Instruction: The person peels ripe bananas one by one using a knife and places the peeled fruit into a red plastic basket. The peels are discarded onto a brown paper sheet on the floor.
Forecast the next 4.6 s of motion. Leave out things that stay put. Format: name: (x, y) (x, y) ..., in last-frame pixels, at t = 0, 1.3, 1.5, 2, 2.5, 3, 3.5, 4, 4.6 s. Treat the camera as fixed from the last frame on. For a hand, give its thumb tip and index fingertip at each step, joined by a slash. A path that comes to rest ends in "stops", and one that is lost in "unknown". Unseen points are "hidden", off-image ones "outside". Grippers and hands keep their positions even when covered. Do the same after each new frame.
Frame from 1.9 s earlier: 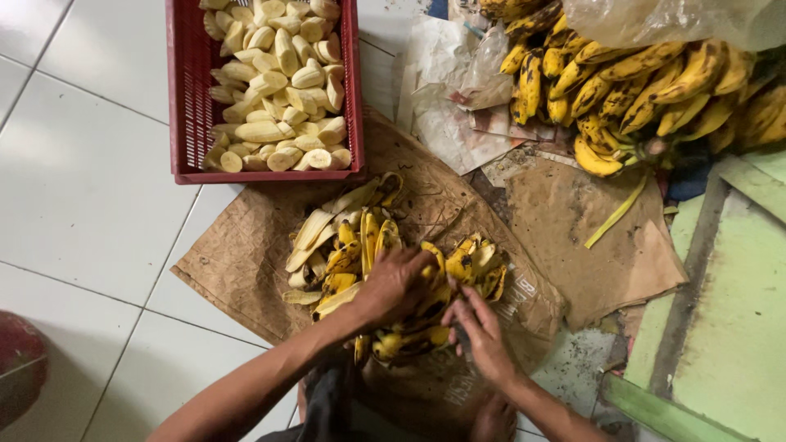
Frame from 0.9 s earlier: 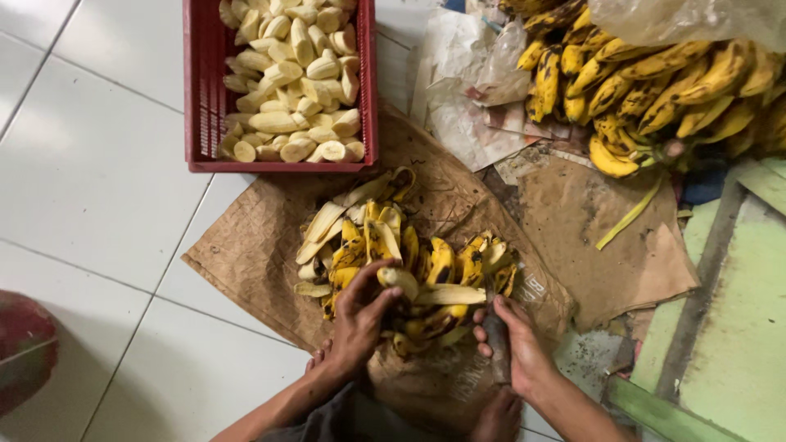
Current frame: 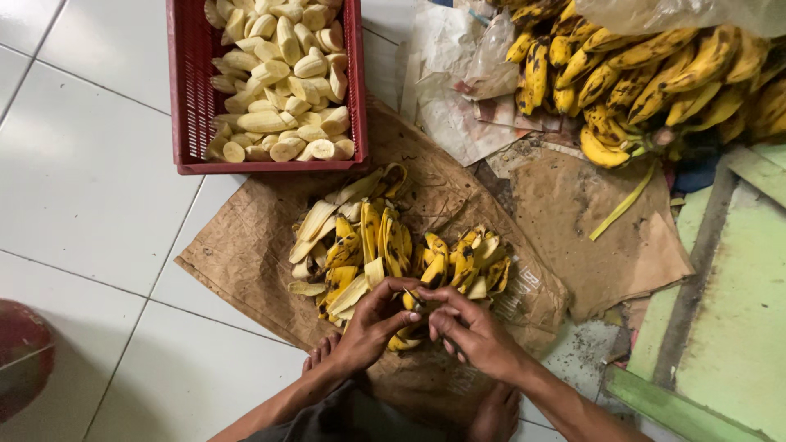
dark-handled knife: (445, 317) (426, 346) (425, 346) (429, 336) (473, 318) (416, 324) (431, 347) (438, 313) (404, 316)
ripe banana: (409, 303) (397, 316) (395, 317) (397, 321) (385, 313) (371, 319) (378, 321) (383, 317) (321, 269)
left hand: (417, 315)/(420, 289) (395, 335)/(391, 307) (396, 335)/(391, 309) (397, 337)/(394, 315) (390, 333)/(381, 314) (372, 332)/(358, 315) (382, 343)/(367, 313) (385, 335)/(376, 309) (322, 283)/(330, 252)
right hand: (434, 316)/(420, 294) (415, 356)/(413, 313) (415, 354)/(413, 313) (416, 344)/(410, 306) (465, 284)/(457, 278) (410, 331)/(410, 300) (422, 319)/(420, 289) (419, 324)/(416, 309) (389, 302)/(381, 272)

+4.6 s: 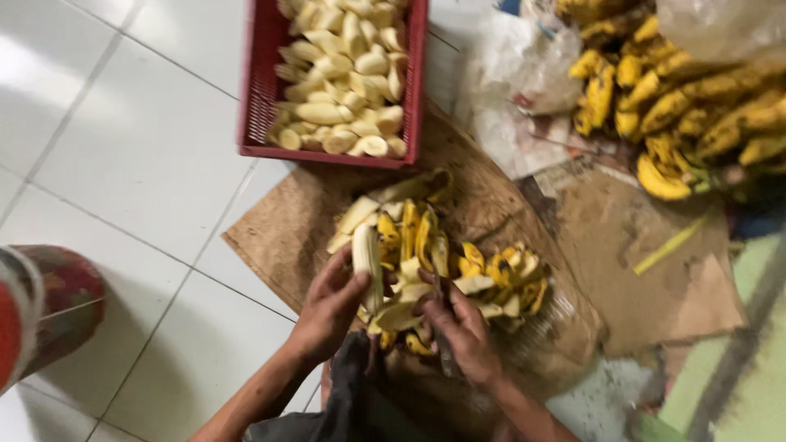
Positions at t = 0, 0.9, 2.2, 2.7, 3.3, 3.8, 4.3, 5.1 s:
dark-handled knife: (442, 322) (408, 303) (410, 274) (417, 278) (409, 276) (438, 307) (542, 324) (500, 337)
ripe banana: (367, 264) (386, 244) (393, 216) (358, 143) (398, 215) (308, 131) hidden hidden
left hand: (368, 277)/(377, 249) (382, 250)/(391, 230) (392, 225)/(402, 207) (353, 142)/(366, 121) (392, 226)/(404, 204) (318, 134)/(312, 114) (453, 251)/(470, 241) (484, 329)/(486, 301)
right hand: (430, 305)/(422, 275) (403, 277)/(417, 243) (403, 249)/(417, 205) (414, 244)/(423, 209) (404, 249)/(430, 204) (433, 273)/(441, 237) (554, 287)/(530, 276) (495, 346)/(500, 310)

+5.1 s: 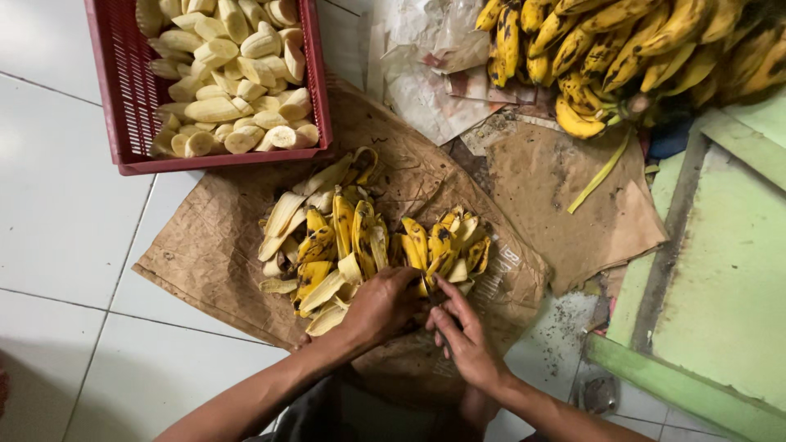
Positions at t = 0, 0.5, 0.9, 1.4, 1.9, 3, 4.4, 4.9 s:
dark-handled knife: (438, 304) (434, 347) (484, 328) (429, 323) (446, 330) (425, 291) (337, 303) (332, 286)
ripe banana: (415, 289) (406, 302) (366, 288) (397, 315) (393, 328) (373, 332) (305, 239) (290, 230)
left hand: (423, 300)/(420, 273) (413, 313)/(409, 288) (363, 295)/(358, 273) (403, 332)/(400, 303) (400, 348)/(398, 318) (369, 361)/(356, 329) (303, 252)/(313, 225) (283, 226)/(296, 215)
right hand: (435, 314)/(436, 278) (433, 320)/(419, 301) (482, 295)/(473, 296) (426, 335)/(405, 297) (418, 298)/(397, 286) (395, 293)/(400, 290) (323, 276)/(331, 229) (314, 259)/(321, 218)

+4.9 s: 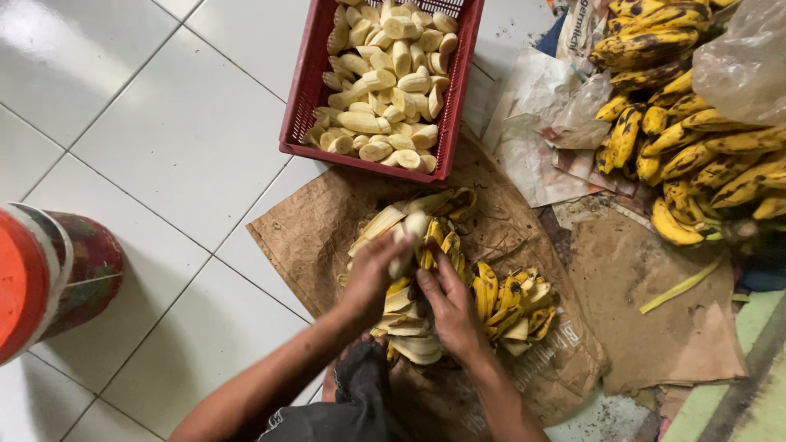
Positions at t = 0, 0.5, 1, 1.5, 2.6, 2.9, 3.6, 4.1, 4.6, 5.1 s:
dark-handled knife: (427, 301) (430, 294) (426, 284) (431, 297) (482, 317) (545, 354) (528, 412) (505, 398) (490, 410) (510, 391)
ripe banana: (408, 239) (404, 211) (409, 238) (386, 197) (324, 116) hidden hidden hidden hidden hidden
ripe banana: hidden hidden hidden hidden hidden hidden (481, 358) (480, 363) (464, 380) (446, 345)
left hand: (407, 235)/(414, 229) (406, 225)/(413, 200) (415, 248)/(421, 230) (386, 208)/(391, 184) (330, 128)/(332, 95) (362, 150)/(380, 128) (479, 363)/(488, 343) (471, 381)/(487, 348) (459, 394)/(460, 357) (458, 373)/(454, 330)
right hand: (423, 271)/(432, 239) (430, 264)/(441, 226) (419, 264)/(432, 225) (426, 265)/(434, 230) (484, 284)/(486, 252) (542, 318)/(540, 287) (531, 383)/(515, 366) (497, 394)/(492, 356) (489, 389)/(483, 374) (512, 355)/(501, 358)

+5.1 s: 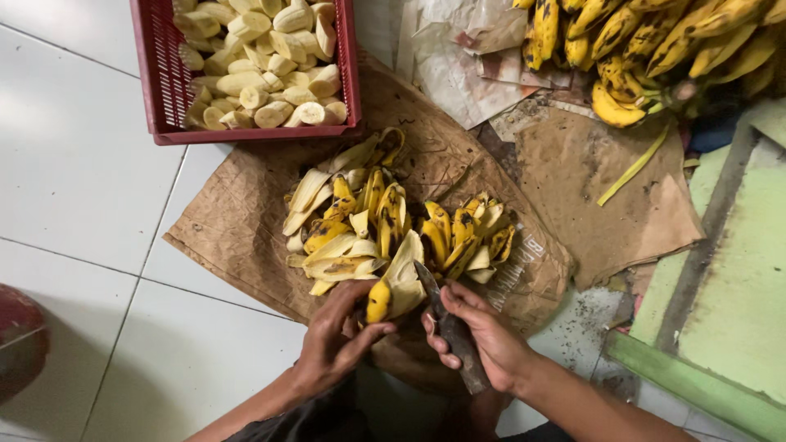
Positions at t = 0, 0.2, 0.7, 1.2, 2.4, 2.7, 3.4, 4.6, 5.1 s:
dark-handled knife: (452, 328) (460, 311) (433, 333) (427, 321) (430, 310) (394, 291) (357, 283) (346, 256) (341, 257)
ripe banana: (378, 302) (345, 285) (374, 294) (375, 305) (316, 240) (324, 220) (323, 224) (307, 182) (233, 139)
left hand: (395, 326)/(383, 284) (364, 306)/(354, 270) (367, 312)/(372, 285) (387, 332)/(382, 288) (319, 262)/(328, 231) (321, 233)/(330, 204) (323, 236)/(334, 204) (306, 197)/(314, 162) (202, 129)/(228, 113)
right hand: (448, 292)/(439, 298) (457, 275)/(448, 283) (417, 308)/(396, 277) (418, 288)/(399, 274) (422, 282)/(401, 269) (389, 263)/(373, 254) (345, 259)/(347, 216) (326, 222)/(341, 171) (319, 228)/(328, 189)

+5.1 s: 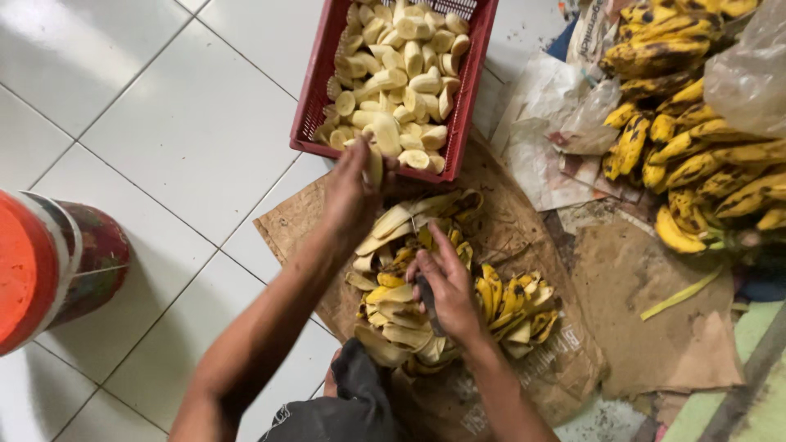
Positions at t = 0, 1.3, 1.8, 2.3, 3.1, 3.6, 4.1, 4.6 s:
dark-handled knife: (427, 289) (432, 309) (510, 332) (584, 373) (549, 376) (570, 383) (556, 355) (545, 353)
banana bunch with hanging peels: (415, 301) (415, 301) (415, 301) (430, 291) (426, 290) (436, 303) (442, 306) (445, 314)
ripe banana: (373, 163) (400, 177) hidden hidden hidden hidden hidden hidden
left hand: (357, 150)/(375, 142) (396, 195)/(395, 172) (332, 160)/(335, 135) (446, 359)/(489, 327) (433, 299)/(440, 280) (421, 319)/(435, 305) (435, 303)/(442, 252) (501, 341)/(508, 304)
right hand: (421, 257)/(430, 225) (430, 278)/(439, 248) (513, 293)/(501, 278) (565, 360)/(554, 336) (520, 381)/(531, 365) (537, 388)/(546, 341) (524, 353)/(529, 321) (540, 355)/(537, 321)

